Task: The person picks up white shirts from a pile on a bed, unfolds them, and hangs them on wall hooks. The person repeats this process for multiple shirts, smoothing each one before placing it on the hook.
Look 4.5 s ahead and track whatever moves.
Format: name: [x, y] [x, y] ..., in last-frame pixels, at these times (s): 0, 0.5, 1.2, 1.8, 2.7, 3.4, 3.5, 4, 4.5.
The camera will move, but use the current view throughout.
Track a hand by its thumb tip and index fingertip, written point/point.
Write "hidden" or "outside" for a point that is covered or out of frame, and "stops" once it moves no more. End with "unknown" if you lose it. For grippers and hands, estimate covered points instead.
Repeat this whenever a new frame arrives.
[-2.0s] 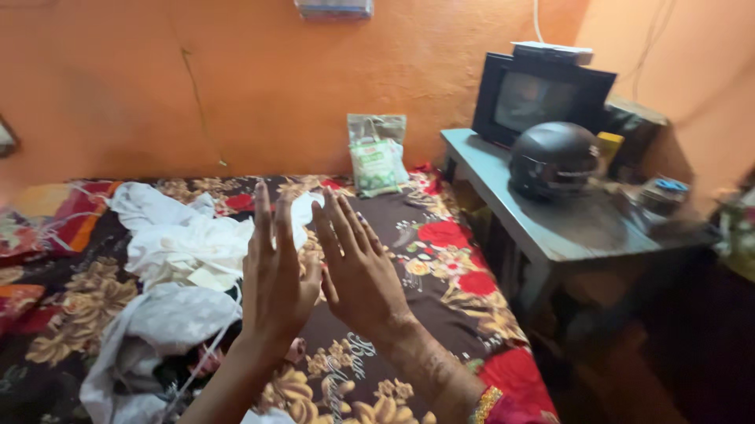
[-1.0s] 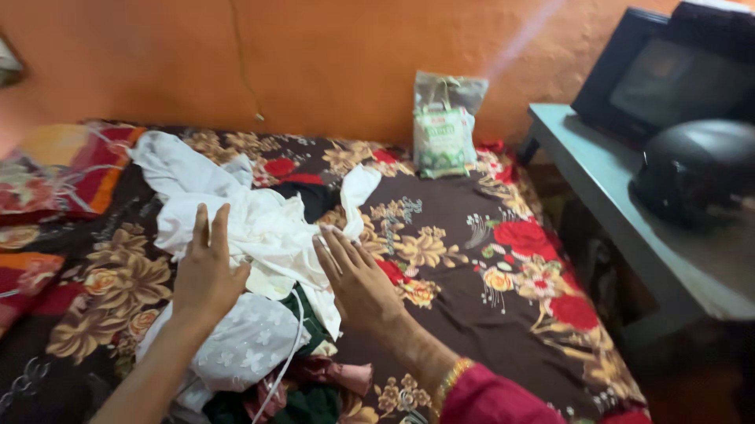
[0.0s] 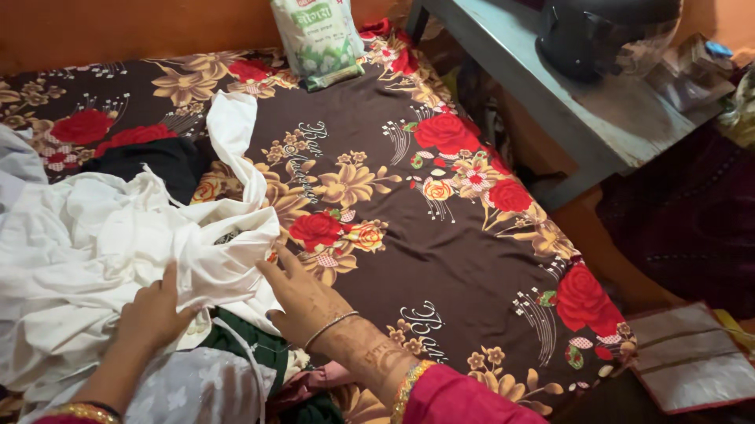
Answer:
pale pinkish-white shirt: [218, 250] [209, 210] [200, 266] [165, 294] [168, 279] [146, 319] [162, 303] [200, 281] [165, 315]
left hand: [200, 307]/[169, 269] [161, 187]/[176, 205] outside/[30, 206] [77, 250]/[64, 260] outside outside outside [100, 232]/[140, 223] [64, 222]/[103, 244]
right hand: [279, 317]/[262, 259] [263, 295]/[288, 220] [258, 167]/[244, 170] [203, 158]/[223, 160] [328, 156]/[327, 150] [138, 284]/[173, 232] [158, 236]/[194, 196] [254, 139]/[216, 155] [224, 164]/[224, 186]

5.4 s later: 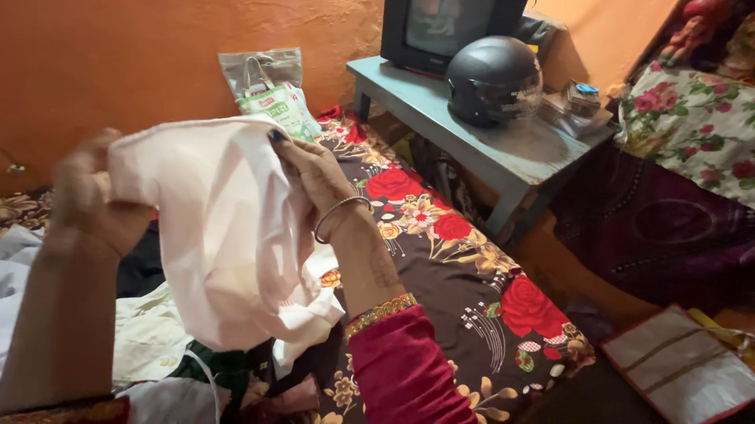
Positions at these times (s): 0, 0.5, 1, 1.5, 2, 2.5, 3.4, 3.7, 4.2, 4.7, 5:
pale pinkish-white shirt: [230, 230] [284, 269] [253, 265] [239, 244] [270, 287] [204, 242] [220, 200] [205, 254] [247, 282] [241, 288] [231, 238]
left hand: [87, 141]/[136, 150] [276, 221]/[257, 205] [145, 150]/[163, 158] [84, 174]/[104, 193] [183, 157]/[190, 185] [166, 121]/[164, 148] [67, 181]/[44, 184] [62, 180]/[7, 169] [244, 215]/[235, 208] [177, 199]/[209, 181] [138, 152]/[158, 131]
right hand: [278, 141]/[270, 153] [270, 145]/[252, 131] [243, 227]/[256, 215] [295, 167]/[293, 150] [245, 177]/[238, 162] [237, 220]/[225, 204] [309, 112]/[288, 117] [262, 149]/[253, 160] [222, 176]/[224, 169] [239, 246]/[239, 216] [222, 138]/[225, 132]

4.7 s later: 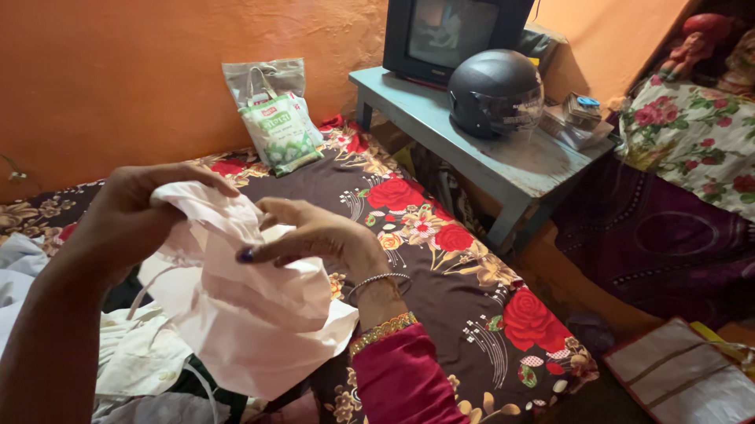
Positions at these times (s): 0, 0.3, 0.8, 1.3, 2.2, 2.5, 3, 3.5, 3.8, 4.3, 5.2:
pale pinkish-white shirt: [248, 294] [240, 246] [209, 119] [240, 170] [252, 147] [242, 181] [207, 213] [193, 195] [153, 187] [184, 175] [288, 189]
left hand: [191, 208]/[222, 190] [158, 162]/[176, 143] [27, 34]/[29, 30] outside/[4, 3] [61, 90]/[45, 72] [191, 155]/[185, 84] [206, 160]/[211, 156] [130, 76]/[140, 85] [16, 58]/[1, 65] [74, 133]/[18, 102] outside
right hand: [248, 253]/[248, 225] [236, 150]/[239, 145] outside/[194, 8] [268, 124]/[266, 106] [190, 34]/[208, 45] [171, 114]/[156, 87] [252, 217]/[230, 186] [217, 158]/[230, 112] [243, 103]/[236, 97] [231, 3]/[244, 56] [323, 29]/outside

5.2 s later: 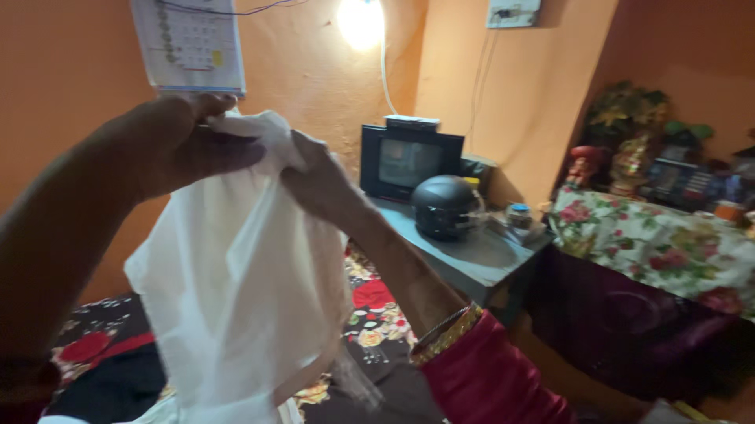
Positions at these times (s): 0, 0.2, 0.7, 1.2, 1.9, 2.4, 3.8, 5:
pale pinkish-white shirt: [248, 283] [316, 262] [497, 296] [671, 309] outside outside outside outside
left hand: [217, 101]/[230, 118] [285, 106]/[273, 124] [478, 130]/[489, 147] [723, 132]/[739, 147] outside outside outside outside
right hand: [278, 168]/[263, 143] [358, 154]/[350, 148] [569, 175]/[564, 169] outside/[730, 173] outside outside outside outside

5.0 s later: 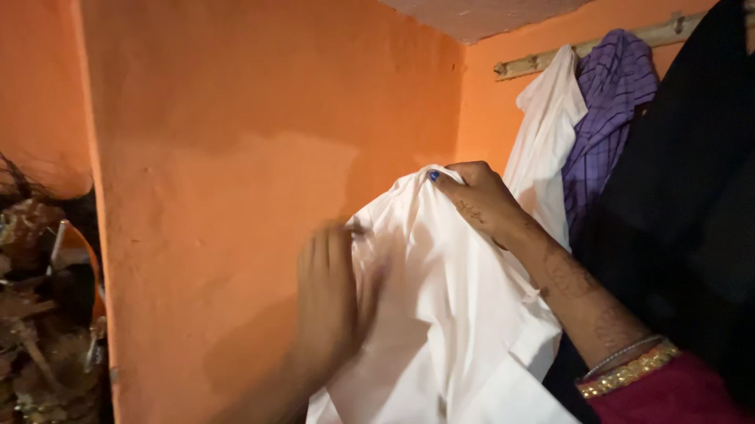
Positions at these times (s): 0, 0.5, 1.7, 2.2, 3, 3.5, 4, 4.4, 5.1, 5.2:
pale pinkish-white shirt: [436, 312] [443, 311] [415, 238] [352, 206] [437, 147] [490, 131] [502, 138] [505, 146] [512, 157] [512, 151]
left hand: [379, 283]/[362, 250] [364, 343]/[352, 314] [368, 82]/[349, 87] [321, 46]/[360, 5] [422, 22]/outside [501, 30]/[510, 20] [512, 49]/[517, 47] [498, 83]/[506, 70] [517, 85]/[520, 72] [507, 88]/[515, 79]
right hand: [432, 177]/[439, 200] [451, 169]/[447, 190] [418, 68]/[418, 63] [446, 70]/[411, 69] [503, 43]/[481, 6] [540, 18]/[533, 12] [535, 48]/[534, 43] [522, 62]/[525, 56] [524, 68]/[532, 52] [532, 68]/[537, 50]

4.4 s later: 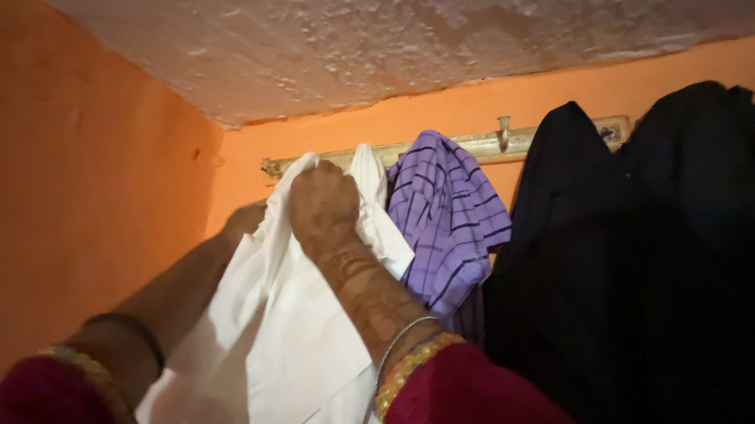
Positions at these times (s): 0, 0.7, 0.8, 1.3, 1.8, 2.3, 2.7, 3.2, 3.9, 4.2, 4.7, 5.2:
pale pinkish-white shirt: [277, 312] [282, 343] [283, 329] [268, 353] [261, 388] [261, 388] [261, 388] [261, 388] [261, 388] [261, 388] hidden hidden
left hand: [269, 213]/[284, 194] [291, 229]/[299, 206] [276, 229]/[293, 214] [262, 254]/[276, 235] [238, 333]/[259, 346] outside outside unknown
right hand: [301, 194]/[307, 185] [302, 206]/[316, 183] [313, 209]/[323, 181] [282, 252]/[319, 199] [240, 340]/[304, 245] outside/[225, 397] unknown

